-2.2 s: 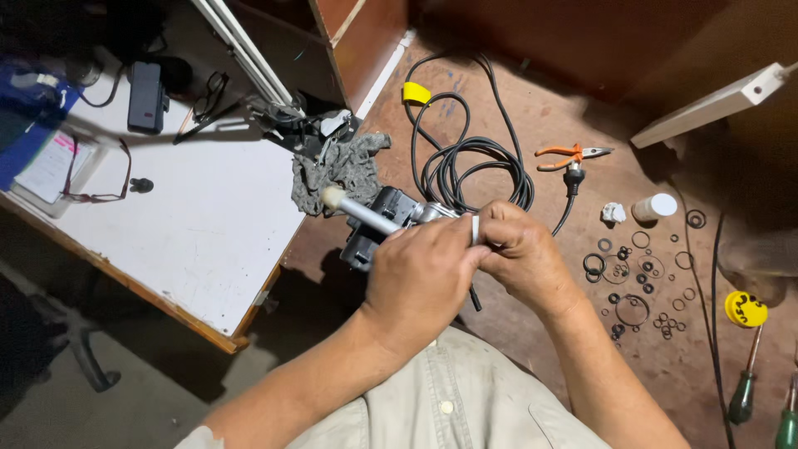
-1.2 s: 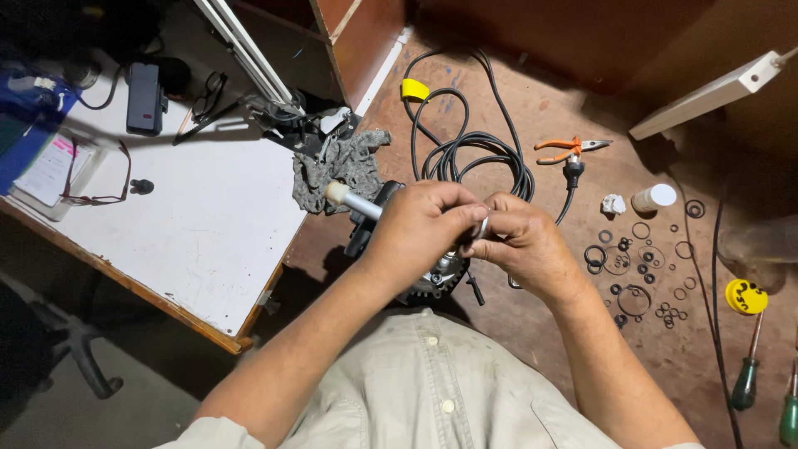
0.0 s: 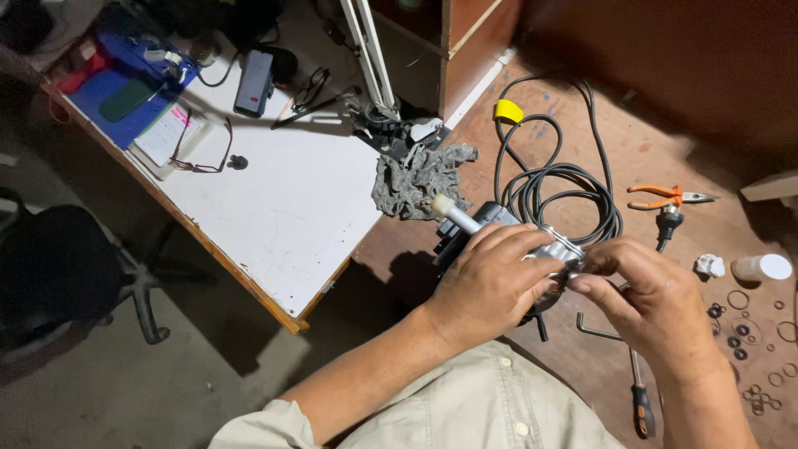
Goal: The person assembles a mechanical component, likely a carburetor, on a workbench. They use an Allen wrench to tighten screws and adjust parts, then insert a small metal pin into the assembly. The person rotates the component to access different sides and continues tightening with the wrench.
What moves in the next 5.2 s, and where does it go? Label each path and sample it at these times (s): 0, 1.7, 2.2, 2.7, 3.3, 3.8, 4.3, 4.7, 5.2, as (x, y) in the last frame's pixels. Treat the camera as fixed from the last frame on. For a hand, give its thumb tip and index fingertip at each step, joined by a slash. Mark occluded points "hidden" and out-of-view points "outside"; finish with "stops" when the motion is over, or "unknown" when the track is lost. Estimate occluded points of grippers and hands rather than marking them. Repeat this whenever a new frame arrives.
silver Allen wrench: (572, 276) hidden hidden hidden (598, 285) (603, 279) (597, 280) (579, 279) (584, 271)
left hand: (548, 279)/(560, 261) (408, 226)/(410, 199) (408, 226)/(410, 199) (413, 227)/(415, 203) (404, 224)/(407, 197) (403, 225)/(404, 199) (381, 245)/(379, 220) (416, 232)/(417, 209) (495, 229)/(489, 201)

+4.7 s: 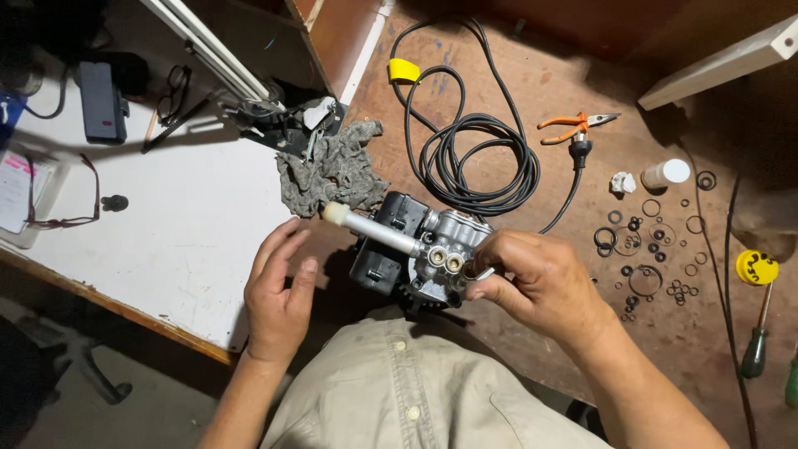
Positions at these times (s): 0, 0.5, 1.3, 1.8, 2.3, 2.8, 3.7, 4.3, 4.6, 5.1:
silver Allen wrench: (484, 273) (486, 264) (482, 280) (483, 250) (492, 243) (408, 231) (418, 235) (432, 252) (453, 258) (425, 235)
metal pump and motor assembly: (420, 253) (421, 250) (427, 249) (424, 251) (411, 252) (405, 251) stops
left hand: (314, 258)/(308, 232) (394, 233)/(382, 203) (392, 246)/(379, 216) (390, 253)/(375, 221) (364, 246)/(366, 215) stops
right hand: (466, 294)/(481, 276) (469, 269)/(476, 271) (497, 233)/(482, 250) (500, 237)/(484, 256) (497, 241)/(490, 243) (412, 229)/(414, 220) (438, 232)/(431, 201) (441, 247)/(431, 245) (434, 272)/(441, 257) (444, 214)/(443, 238)

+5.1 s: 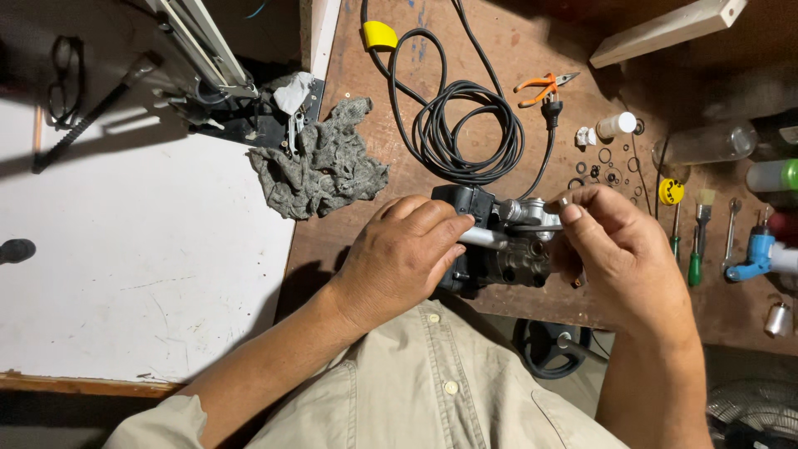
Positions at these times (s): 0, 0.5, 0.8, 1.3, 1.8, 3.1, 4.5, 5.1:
silver Allen wrench: (540, 228) (539, 227) (537, 228) (559, 234) (525, 228) (555, 231) (565, 283) (554, 282)
left hand: (457, 247)/(470, 222) (458, 245)/(471, 221) (462, 235)/(467, 223) (461, 239)/(471, 221) (463, 241)/(472, 219) (461, 245)/(471, 222) (467, 282)/(468, 273) (398, 323)/(401, 313)
right hand: (564, 205)/(561, 229) (562, 229)/(554, 197) (558, 226)/(590, 270) (581, 253)/(545, 243) (545, 211)/(574, 239) (577, 233)/(565, 233) (572, 294)/(566, 279) (568, 279)/(567, 277)

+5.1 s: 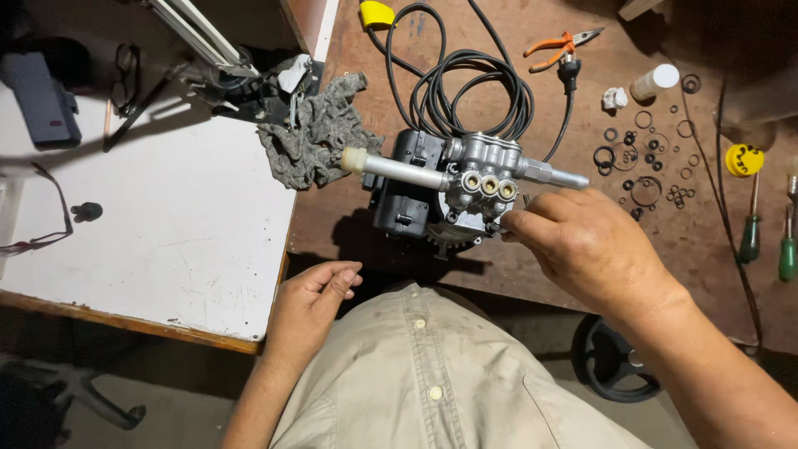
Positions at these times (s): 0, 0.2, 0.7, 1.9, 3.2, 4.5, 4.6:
silver Allen wrench: (505, 229) (504, 234) (499, 242) (499, 221) (463, 244) (498, 220) (496, 219)
left hand: (350, 271)/(361, 266) (342, 268)/(351, 261) (318, 233)/(329, 224) (418, 198)/(393, 167) (424, 192)/(390, 170) (481, 229)/(480, 220) (482, 227)/(477, 219)
right hand: (522, 227)/(516, 223) (529, 228)/(520, 229) (510, 242)/(522, 246) (518, 215)/(508, 212) (470, 233)/(467, 242) (535, 232)/(528, 238) (525, 226)/(519, 229)

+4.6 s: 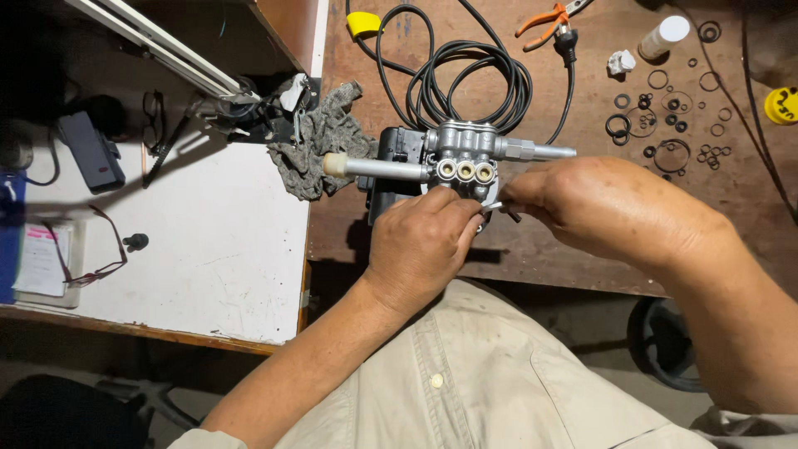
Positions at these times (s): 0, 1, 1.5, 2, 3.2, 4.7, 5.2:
silver Allen wrench: (493, 207) (491, 219) (491, 229) hidden hidden (511, 153) (514, 143)
left hand: (479, 217)/(473, 210) (469, 187)/(471, 135) stops
right hand: (522, 211)/(518, 214) (499, 231)/(507, 251) (502, 247)/(499, 239) (525, 149)/(521, 147) (510, 129)/(509, 133) (505, 146)/(529, 142) (513, 155)/(541, 155)

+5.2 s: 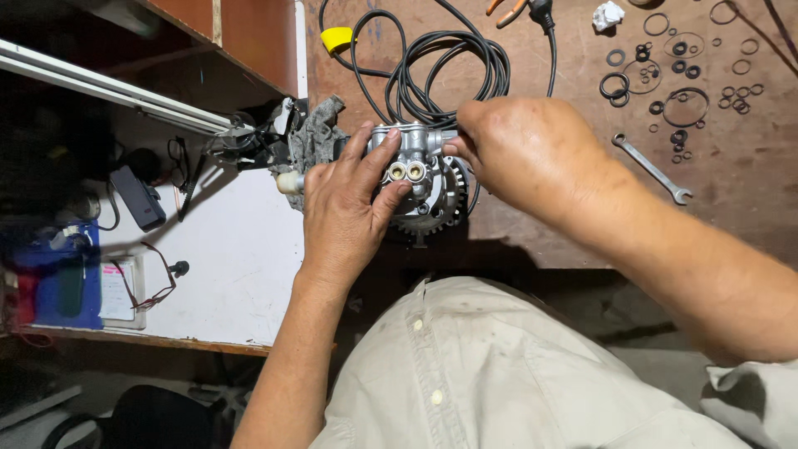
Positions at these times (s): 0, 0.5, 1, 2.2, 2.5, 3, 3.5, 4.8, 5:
silver Allen wrench: (449, 133) (443, 166) (439, 176) hidden hidden hidden hidden (357, 115) (373, 132)
metal pump and motor assembly: (401, 176) (397, 172) (399, 177) (371, 176) (371, 170) (369, 167) (370, 167) (363, 161) (353, 161)
left hand: (406, 182)/(395, 134) (411, 182)/(400, 129) (413, 182)/(405, 123) (367, 179)/(361, 180) (368, 179)/(363, 181) (353, 177)/(355, 161) (355, 162)/(355, 154) (334, 85)/(337, 89) (347, 127)/(342, 127)
right hand: (449, 146)/(480, 140) (447, 183)/(462, 209) (432, 188)/(420, 202) (398, 159)/(404, 132) (402, 154)/(407, 134) (403, 155)/(409, 134) (403, 154)/(409, 134) (396, 156)/(409, 118) (386, 140)/(393, 131)

